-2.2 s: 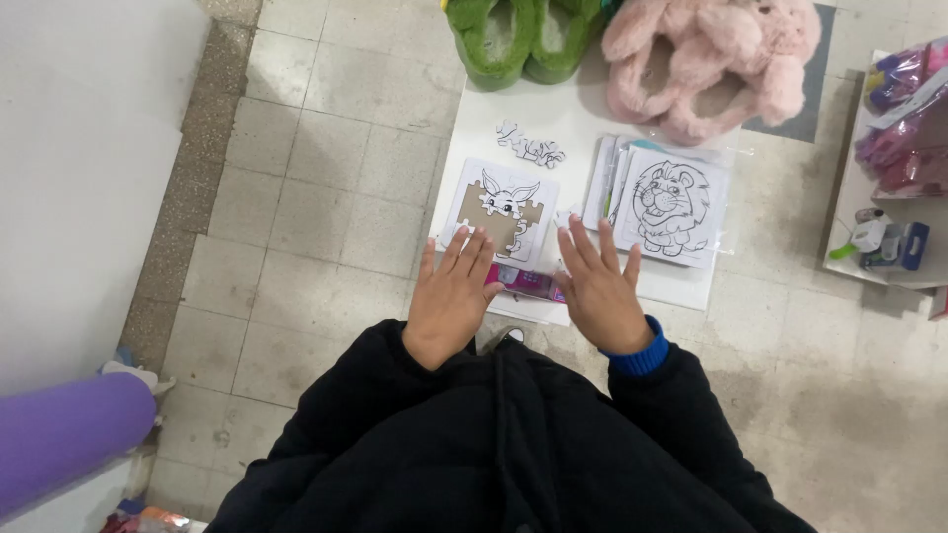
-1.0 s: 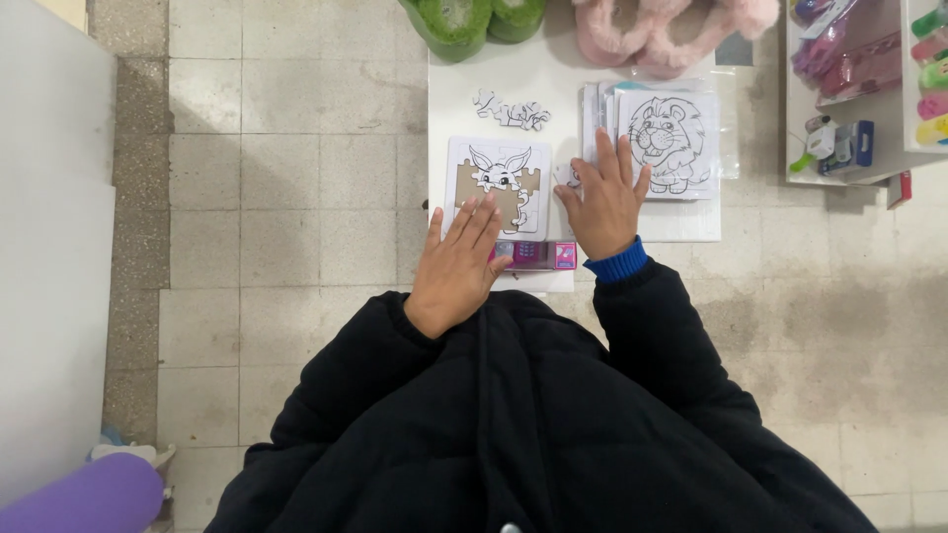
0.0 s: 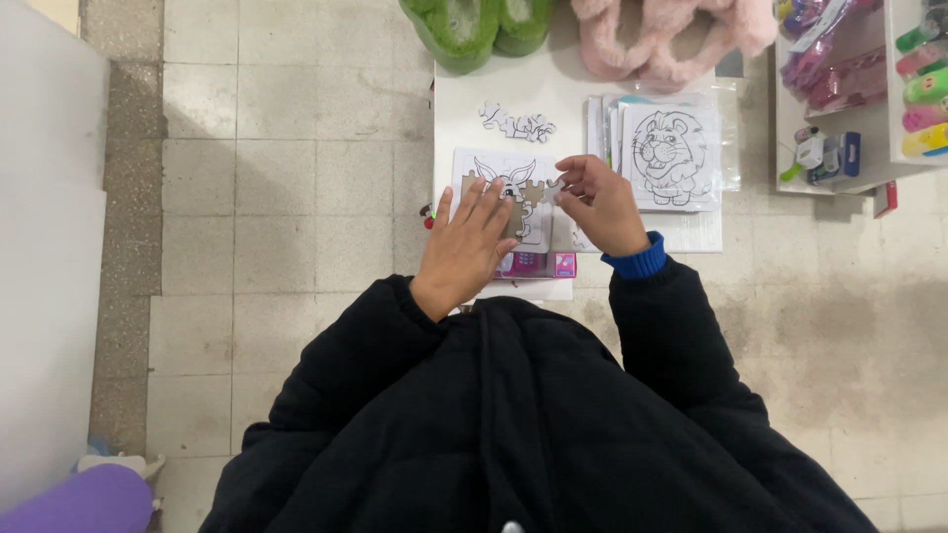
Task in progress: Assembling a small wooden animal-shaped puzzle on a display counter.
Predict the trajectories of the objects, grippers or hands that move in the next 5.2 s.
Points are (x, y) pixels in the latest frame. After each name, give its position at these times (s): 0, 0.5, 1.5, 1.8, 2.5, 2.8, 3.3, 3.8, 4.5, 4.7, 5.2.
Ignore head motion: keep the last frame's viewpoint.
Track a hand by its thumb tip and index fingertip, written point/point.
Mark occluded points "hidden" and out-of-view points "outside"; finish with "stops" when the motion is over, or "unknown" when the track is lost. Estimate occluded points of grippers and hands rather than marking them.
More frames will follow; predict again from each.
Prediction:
mostly blank white puzzle piece: (554, 191) (534, 196) (527, 193) (527, 192) (529, 198) (533, 197) (535, 199) (534, 198) (531, 199) (532, 199) (558, 200)
left hand: (515, 243)/(507, 200) (515, 240)/(509, 208) (514, 242)/(511, 214) stops
right hand: (557, 197)/(559, 170) (538, 198)/(533, 184) (530, 206)/(525, 193) (529, 207)/(523, 192) (541, 217)/(526, 206) (542, 219)/(534, 210) (539, 222)/(537, 201) (539, 218)/(535, 190) (530, 224)/(529, 191) (529, 221)/(532, 193) (560, 199)/(554, 188)

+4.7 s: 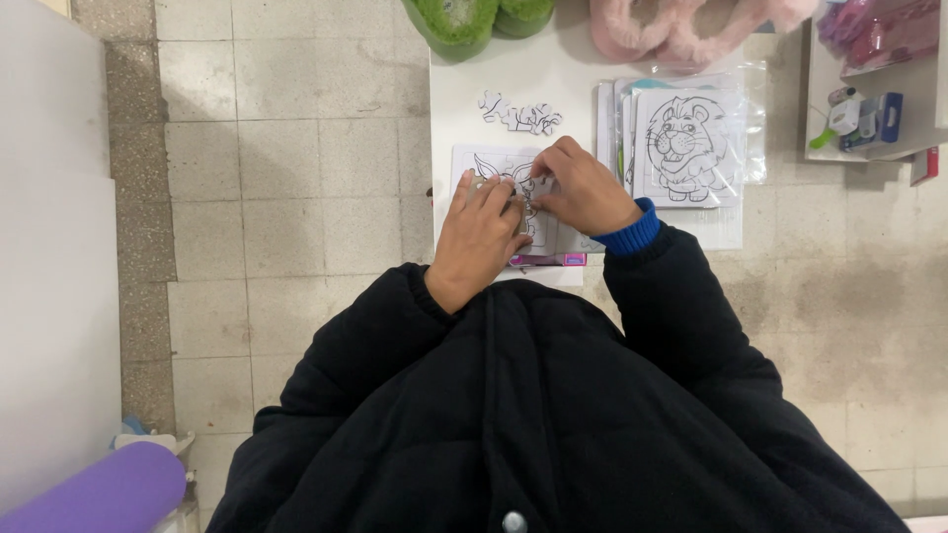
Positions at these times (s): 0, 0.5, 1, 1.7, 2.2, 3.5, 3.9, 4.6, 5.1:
mostly blank white puzzle piece: (539, 182) (566, 182) (586, 186) stops
small white puzzle piece: hidden hidden hidden (574, 179) (559, 123) (561, 131) (561, 131) (561, 131) (560, 124)
white puzzle piece with black lines: (514, 118) (514, 118) (514, 118) (514, 118) (514, 118) (538, 186) (535, 188) (534, 186) (526, 129)
right hand: (538, 205)/(540, 175) (569, 181)/(562, 169) (557, 237)/(544, 217) (580, 167)/(571, 164) (562, 120)/(557, 118) (550, 188)/(541, 172) (542, 181)/(530, 170) (539, 184)/(539, 172) (539, 125)/(533, 111)

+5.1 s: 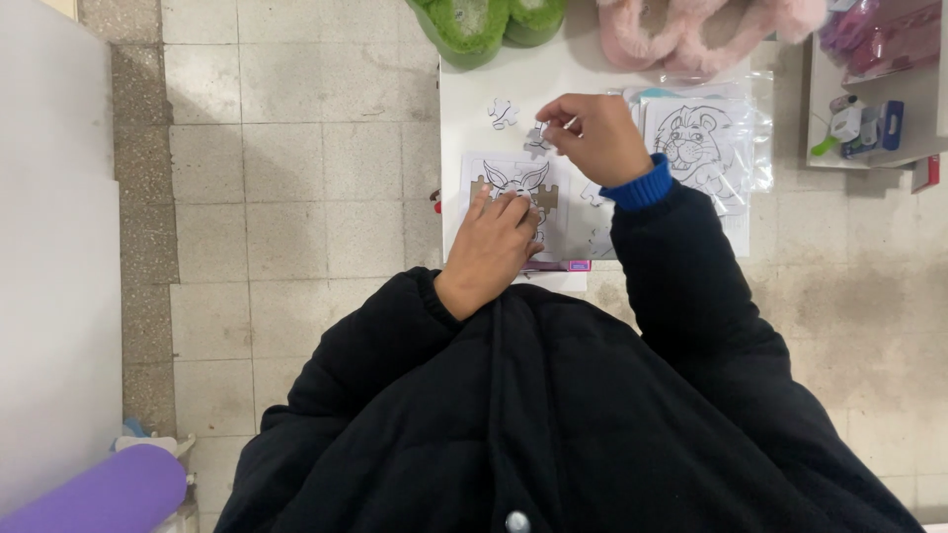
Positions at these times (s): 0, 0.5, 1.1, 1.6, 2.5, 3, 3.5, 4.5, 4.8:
small white puzzle piece: (568, 133) (567, 125) (569, 115) (563, 106) stops
white puzzle piece with black lines: (536, 136) (516, 131) stops
white puzzle piece with a thin line: hidden hidden hidden (539, 126) (550, 123) (542, 118) (563, 116) (551, 161) (528, 186)
left hand: (537, 248)/(534, 213) (536, 250)/(534, 214) (537, 248)/(538, 212) (537, 248)/(535, 214) (538, 251)/(536, 215) (536, 252)/(536, 218) (536, 252)/(536, 219) (510, 224)/(512, 198) (501, 203)/(504, 185)
right hand: (548, 133)/(542, 119) (559, 137)/(573, 109) (562, 115)/(569, 107) (545, 144)/(563, 129) (537, 150)/(541, 126) (535, 149)/(532, 116) (552, 139)/(550, 107) (556, 154)/(553, 150) (545, 192)/(539, 186)

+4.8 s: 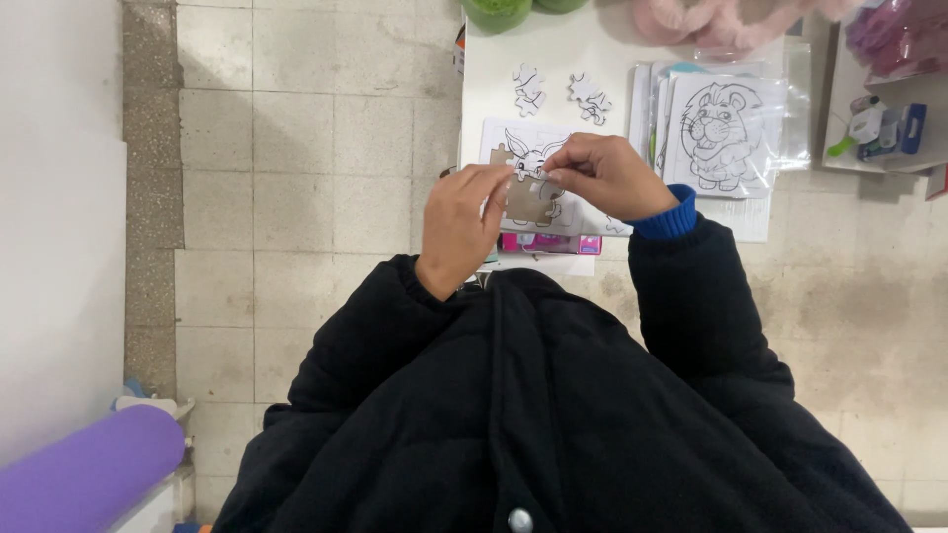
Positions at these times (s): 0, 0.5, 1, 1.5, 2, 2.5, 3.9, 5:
white puzzle piece with a thin line: (535, 172) (533, 176) (608, 148) (578, 163) (567, 169) (563, 163) (553, 168) (553, 169)
left hand: (506, 189)/(510, 171) (527, 187)/(527, 162) (529, 205)/(531, 182) (531, 211)/(540, 172) stops
right hand: (552, 179)/(546, 172) (550, 182)/(542, 165) (615, 135)/(596, 126) (585, 169)/(582, 152) (577, 167)/(568, 154) (569, 160)/(566, 144) (561, 172)/(556, 156) (562, 176)/(557, 161)

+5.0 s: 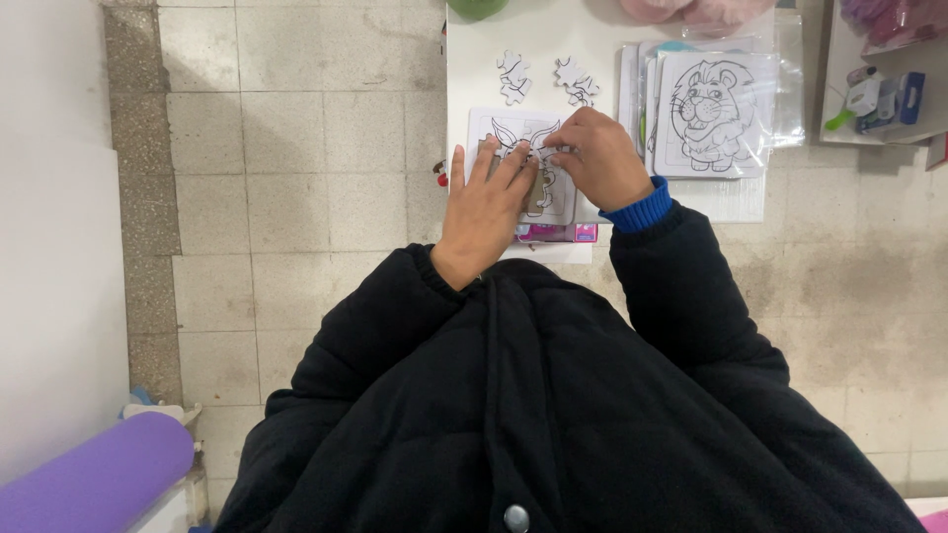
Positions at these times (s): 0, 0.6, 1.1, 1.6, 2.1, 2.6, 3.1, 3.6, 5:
mostly blank white puzzle piece: hidden hidden hidden (632, 150) (632, 150) (632, 150) (621, 159) (614, 163) (567, 152)
white puzzle piece with a thin line: (545, 154) (575, 117) (539, 79) (565, 68) stops
left hand: (519, 196)/(533, 160) (531, 198)/(532, 162) (528, 204)/(531, 173) (528, 204)/(533, 173) (542, 221)/(561, 184) (551, 216)/(555, 185) (549, 222)/(554, 189) (548, 226)/(556, 196) (552, 202)/(556, 171)
right hand: (556, 160)/(550, 145) (573, 126)/(564, 104) (525, 102)/(538, 69) (582, 102)/(582, 61) (625, 201)/(635, 182) (626, 172)/(628, 150) (603, 175)/(604, 143) (598, 174)/(600, 146) (571, 147)/(574, 140)

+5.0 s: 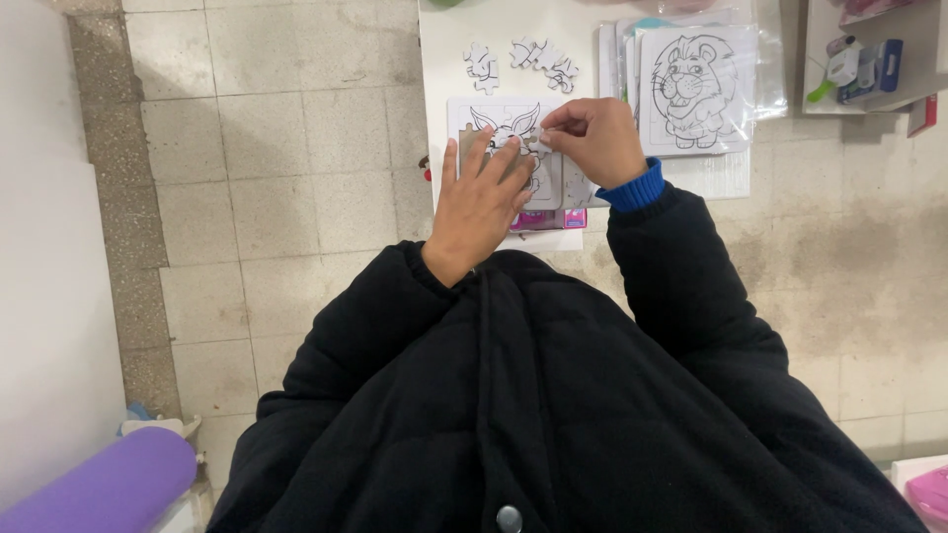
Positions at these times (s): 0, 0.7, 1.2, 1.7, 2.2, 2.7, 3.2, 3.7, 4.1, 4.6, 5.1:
mostly blank white puzzle piece: (538, 142) (533, 143) (531, 143) (535, 143) (541, 155) (534, 145) (537, 143) (537, 144) (539, 143) (550, 130) (520, 82)
right hand: (544, 136)/(547, 129) (540, 142)/(545, 131) (542, 146)/(544, 134) (545, 155)/(541, 133) (548, 157)/(555, 146) (562, 137)/(543, 128) (556, 147)/(544, 118) (546, 156)/(545, 137) (543, 159)/(545, 130) (551, 131)/(557, 118) (559, 66)/(559, 41)

